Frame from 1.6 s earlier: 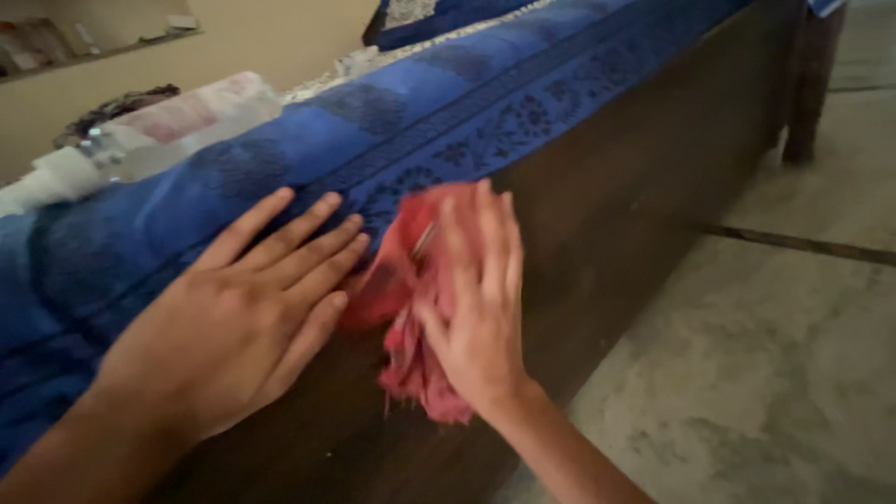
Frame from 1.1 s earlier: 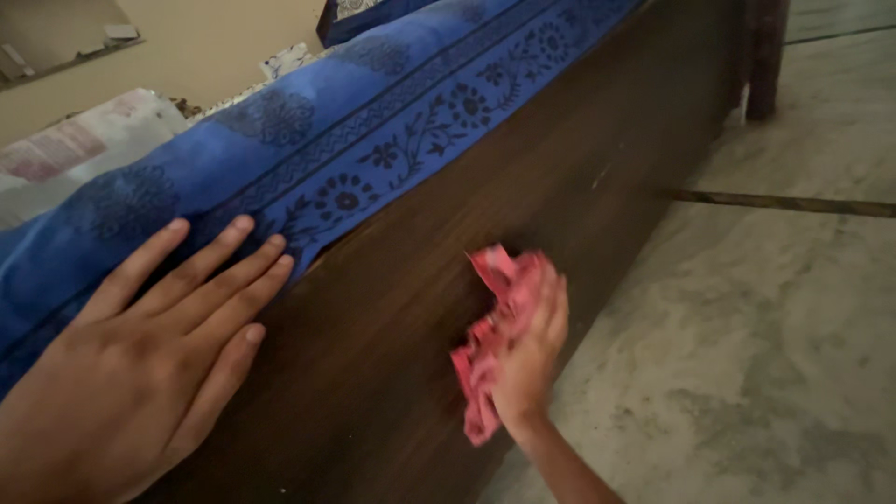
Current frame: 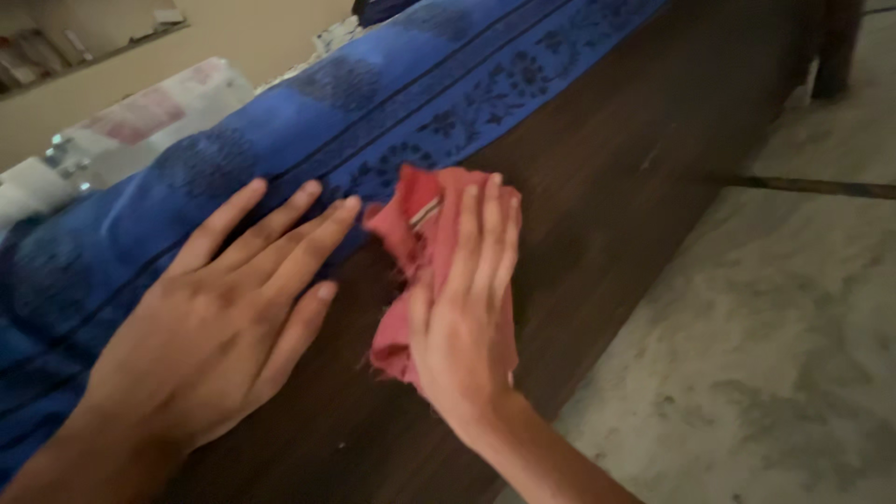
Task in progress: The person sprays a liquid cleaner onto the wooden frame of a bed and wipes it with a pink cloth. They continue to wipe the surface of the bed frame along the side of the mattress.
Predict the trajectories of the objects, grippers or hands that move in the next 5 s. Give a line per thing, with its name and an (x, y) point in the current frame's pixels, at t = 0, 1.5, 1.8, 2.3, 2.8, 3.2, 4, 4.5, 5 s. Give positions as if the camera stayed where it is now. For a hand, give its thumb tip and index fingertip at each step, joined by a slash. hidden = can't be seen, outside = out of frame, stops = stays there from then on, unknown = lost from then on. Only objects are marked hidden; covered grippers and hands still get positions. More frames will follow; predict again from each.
pink cloth: (437, 269) (307, 477) (400, 372) (454, 311) (532, 354) (525, 423) (449, 351) (409, 403) (459, 256)
left hand: (328, 295)/(341, 208) (331, 278)/(348, 203) (325, 274)/(344, 205) (324, 274)/(339, 204) (312, 274)/(327, 206) (310, 279)/(327, 210) (324, 301)/(332, 228) (327, 320)/(336, 239) (321, 344)/(325, 253)
right hand: (424, 272)/(477, 189) outside (384, 379)/(386, 326) (450, 305)/(491, 232) (532, 333)/(581, 304) (535, 396)/(581, 385) (446, 349)/(489, 279) (392, 475)/(331, 439) (457, 282)/(448, 191)

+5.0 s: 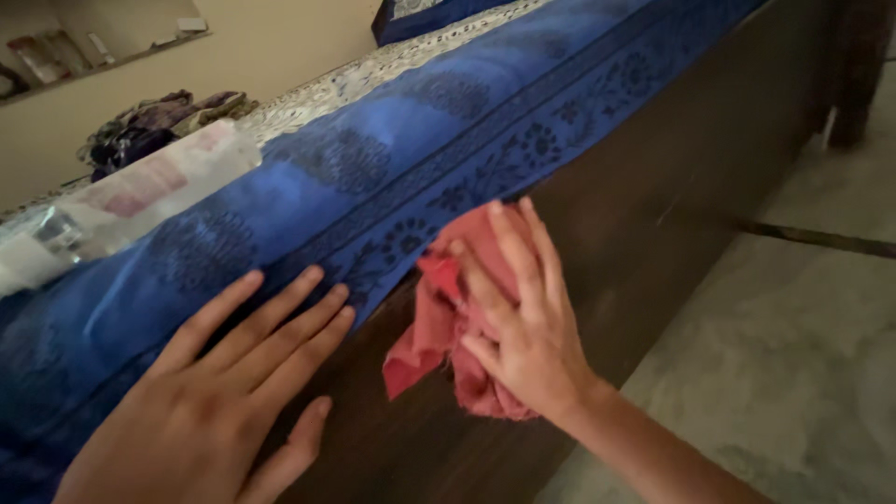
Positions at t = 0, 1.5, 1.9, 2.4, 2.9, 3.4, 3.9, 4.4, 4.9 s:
pink cloth: (466, 311) (601, 242) (514, 372) (620, 281) (603, 343) (579, 384) (564, 180) (593, 336) (589, 380)
left hand: (323, 407)/(333, 312) (531, 213)/(540, 158) (530, 214)/(544, 158) (531, 216)/(545, 159) (532, 214)/(549, 154) (537, 211)/(543, 154) (564, 232)/(541, 152) (563, 219)/(538, 155) (555, 218)/(535, 152)
right hand: (461, 332)/(459, 248) (607, 219)/(652, 190) (529, 333)/(578, 298) (630, 245)/(667, 227) (610, 322)/(637, 303) (588, 361)/(612, 339) (559, 161)/(605, 103) (605, 307)/(631, 283) (613, 342)/(601, 344)

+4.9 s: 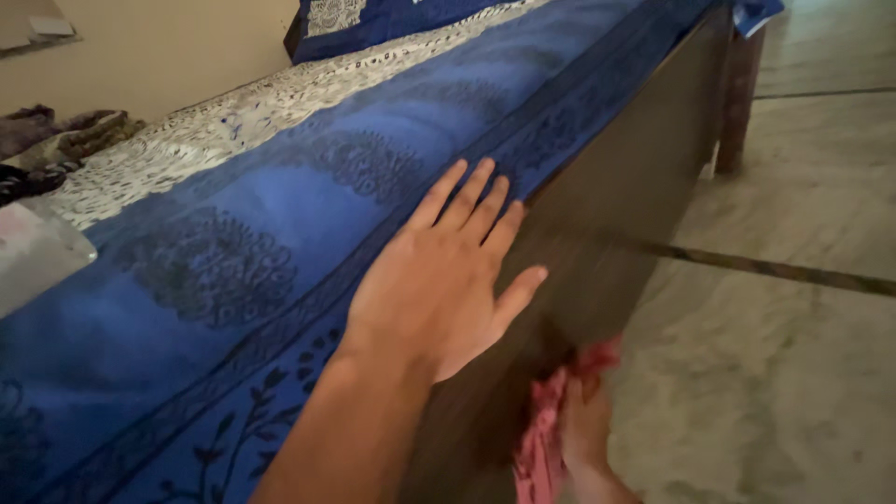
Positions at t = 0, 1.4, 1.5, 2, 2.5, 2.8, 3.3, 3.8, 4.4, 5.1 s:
pink cloth: (554, 417) (614, 160) (618, 160) (614, 212) (549, 288) (539, 275) (537, 274) (549, 286) (585, 248) (652, 149)
left hand: (543, 274)/(511, 197) (535, 284)/(525, 210) (536, 283)/(526, 208) (540, 289)/(526, 202) (519, 284)/(474, 233) (521, 280)/(481, 242) (512, 272)/(502, 193) (522, 281)/(517, 196) (578, 235)/(573, 158) (589, 189)/(591, 130)
right hand: (575, 375)/(563, 377) (619, 120)/(625, 90) (619, 119)/(628, 90) (604, 156)/(602, 118) (539, 282)/(550, 196) (533, 293)/(539, 219) (530, 297)/(544, 235) (534, 314)/(561, 226) (570, 299)/(576, 210) (640, 156)/(678, 117)

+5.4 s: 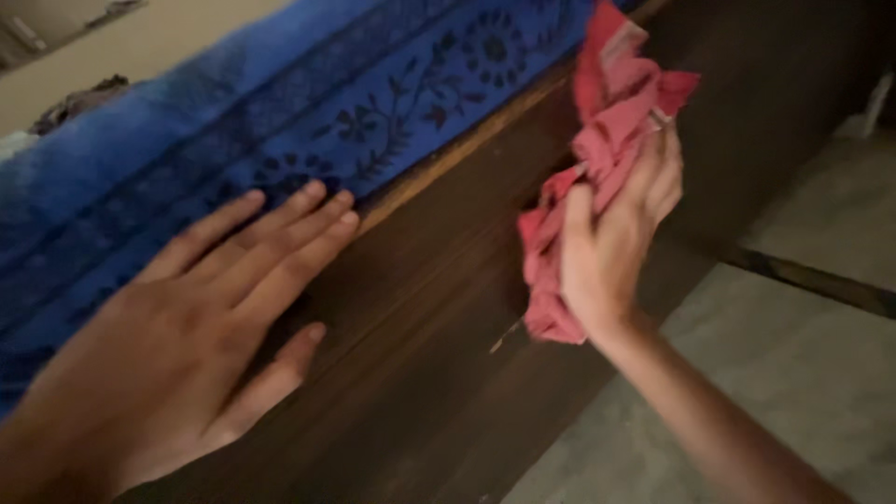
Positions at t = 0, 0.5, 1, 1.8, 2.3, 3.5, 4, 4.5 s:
pink cloth: (599, 171) (402, 452) (488, 309) (330, 349) (463, 198) outside (402, 340) (611, 150)
left hand: (323, 333)/(343, 213) (321, 350)/(330, 224) (329, 344)/(352, 209) (242, 331)/(270, 209) (234, 335)/(235, 224) (205, 393)/(225, 238) (278, 366)/(281, 230) (280, 351)/(287, 245)
right hand: (581, 189)/(646, 126) (368, 485)/(356, 432) (491, 322)/(460, 282) (345, 396)/(249, 337) (473, 220)/(437, 85) outside (432, 394)/(359, 378) (594, 175)/(629, 84)

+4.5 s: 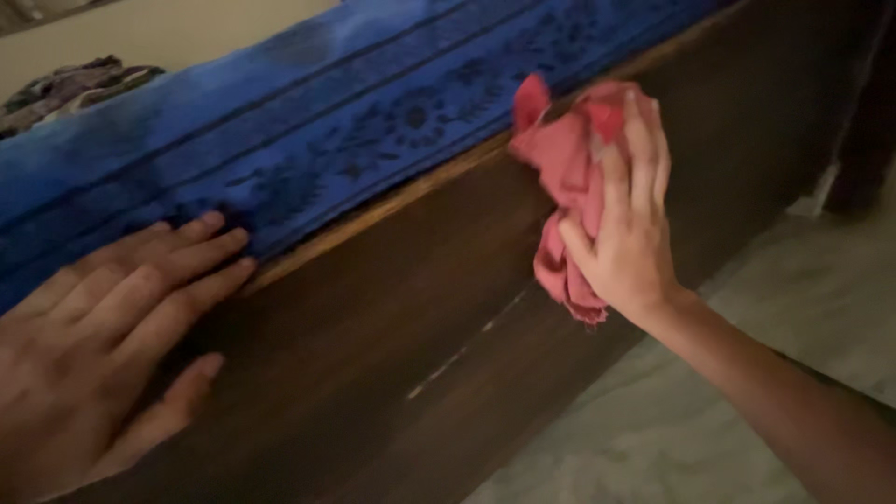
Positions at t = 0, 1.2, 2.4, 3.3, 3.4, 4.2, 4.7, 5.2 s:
pink cloth: (577, 193) (384, 444) (656, 259) (510, 271) (449, 303) outside (386, 358) (338, 430)
left hand: (226, 361)/(246, 258) (334, 282)/(360, 208) (346, 255)/(365, 196) (344, 260)/(360, 202) (338, 266)/(351, 205) (324, 262)/(345, 205) (334, 254)/(351, 189) (338, 259)/(349, 201)
right hand: (562, 214)/(596, 135) (351, 456)/(335, 432) (645, 265)/(693, 240) (496, 310)/(538, 260) (429, 353)/(456, 300) outside (395, 411)/(365, 365) (332, 460)/(300, 473)

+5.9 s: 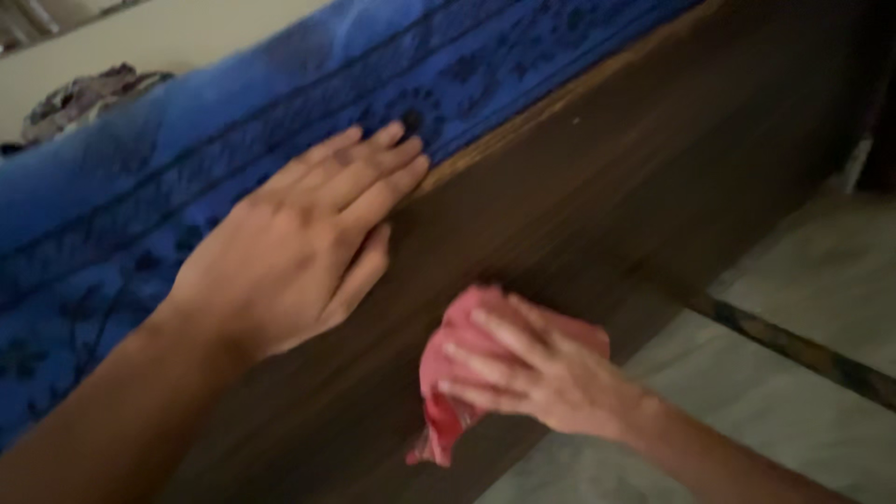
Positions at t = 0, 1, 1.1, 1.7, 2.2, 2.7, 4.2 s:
pink cloth: (490, 361) (583, 330) (585, 349) (509, 309) (444, 357) (530, 215) (599, 137)
left hand: (387, 237)/(414, 157) (374, 249)/(404, 169) (374, 249)/(403, 167) (372, 254)/(399, 169) (372, 251)/(398, 164) (371, 261)/(394, 174) (369, 278)/(384, 201)
right hand: (495, 384)/(440, 382) (580, 322)/(638, 294) (585, 336)/(632, 317) (508, 319)/(524, 300) (461, 380)/(454, 342) (524, 250)/(537, 144) (601, 147)/(591, 58)

